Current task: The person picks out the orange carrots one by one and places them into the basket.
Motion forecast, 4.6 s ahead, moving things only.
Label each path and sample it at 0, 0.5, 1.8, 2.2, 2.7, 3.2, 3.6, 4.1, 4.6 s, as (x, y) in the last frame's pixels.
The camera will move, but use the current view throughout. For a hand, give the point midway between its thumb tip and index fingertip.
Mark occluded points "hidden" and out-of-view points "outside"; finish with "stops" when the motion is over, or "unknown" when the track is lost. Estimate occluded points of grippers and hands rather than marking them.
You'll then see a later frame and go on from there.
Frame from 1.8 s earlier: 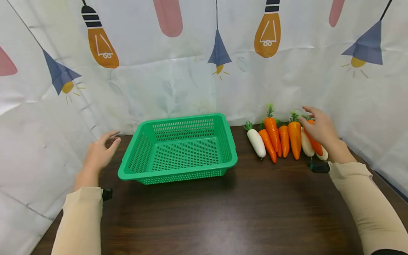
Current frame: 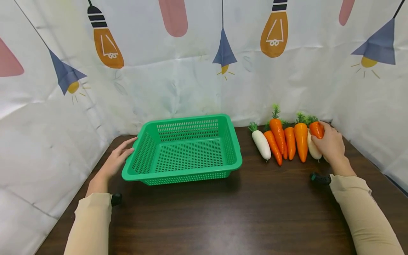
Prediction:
orange carrot with green top: (319, 137) (320, 137) (319, 131) (317, 129) (310, 126) (300, 125) (286, 123) (271, 122) (259, 123)
right hand: (314, 128) (315, 126) (313, 118) (311, 116) (304, 113) (292, 110) (278, 109) (262, 109) (251, 110)

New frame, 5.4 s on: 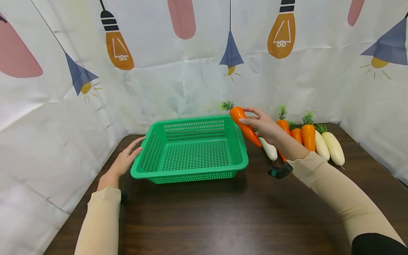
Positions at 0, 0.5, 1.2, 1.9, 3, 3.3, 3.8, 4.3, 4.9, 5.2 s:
orange carrot with green top: (245, 126) (230, 126) (212, 125) (200, 128) (178, 135) (176, 135) (170, 140) (169, 148) stops
right hand: (237, 114) (222, 114) (204, 114) (193, 115) (168, 121) (167, 122) (159, 127) (157, 137) (159, 139) (159, 140)

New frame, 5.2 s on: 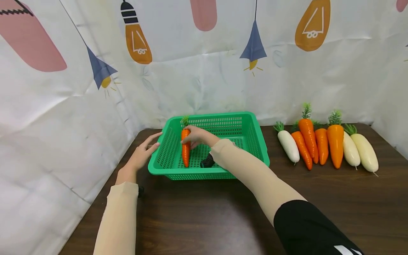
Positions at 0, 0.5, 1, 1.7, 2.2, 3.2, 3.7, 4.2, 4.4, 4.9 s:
orange carrot with green top: (186, 147) (180, 150) stops
right hand: (175, 136) (175, 142) (177, 144) (181, 139) (188, 136) (213, 127) (234, 124) (259, 121) (268, 120) (286, 121)

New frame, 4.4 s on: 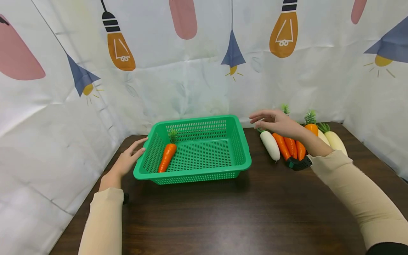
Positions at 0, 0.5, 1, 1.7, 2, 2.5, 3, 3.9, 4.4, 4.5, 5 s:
orange carrot with green top: (288, 137) (288, 137) (288, 137) (288, 137) (288, 137) (288, 136) (287, 136) (292, 134) (292, 131) (290, 130) (280, 128)
right hand: (248, 122) (265, 122) (276, 125) (283, 126) (282, 125) (281, 125) (282, 125) (287, 120) (287, 117) (286, 117) (275, 114)

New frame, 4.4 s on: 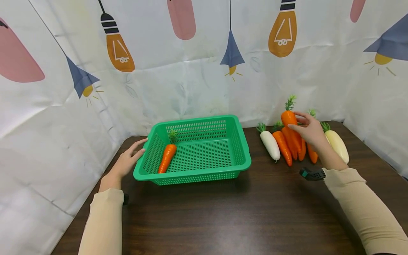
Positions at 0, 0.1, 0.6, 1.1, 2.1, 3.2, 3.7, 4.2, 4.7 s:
orange carrot with green top: (291, 130) (290, 130) (279, 128) (269, 125) (242, 122) (216, 128) (207, 130) (198, 133) (193, 136)
right hand: (287, 116) (285, 116) (274, 113) (262, 111) (235, 109) (208, 116) (198, 118) (188, 119) (182, 123)

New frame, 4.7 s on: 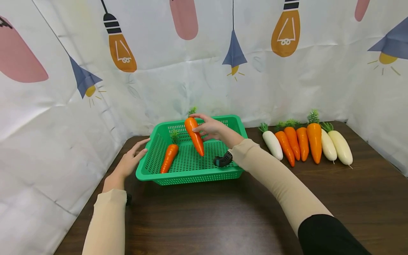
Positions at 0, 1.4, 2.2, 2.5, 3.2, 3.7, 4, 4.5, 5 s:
orange carrot with green top: (195, 136) (186, 143) (185, 149) (184, 151) (182, 154) (178, 156) (178, 156) (184, 158) (184, 158)
right hand: (184, 123) (176, 131) (174, 140) (174, 141) (176, 145) (177, 148) (176, 148) (179, 146) (180, 139)

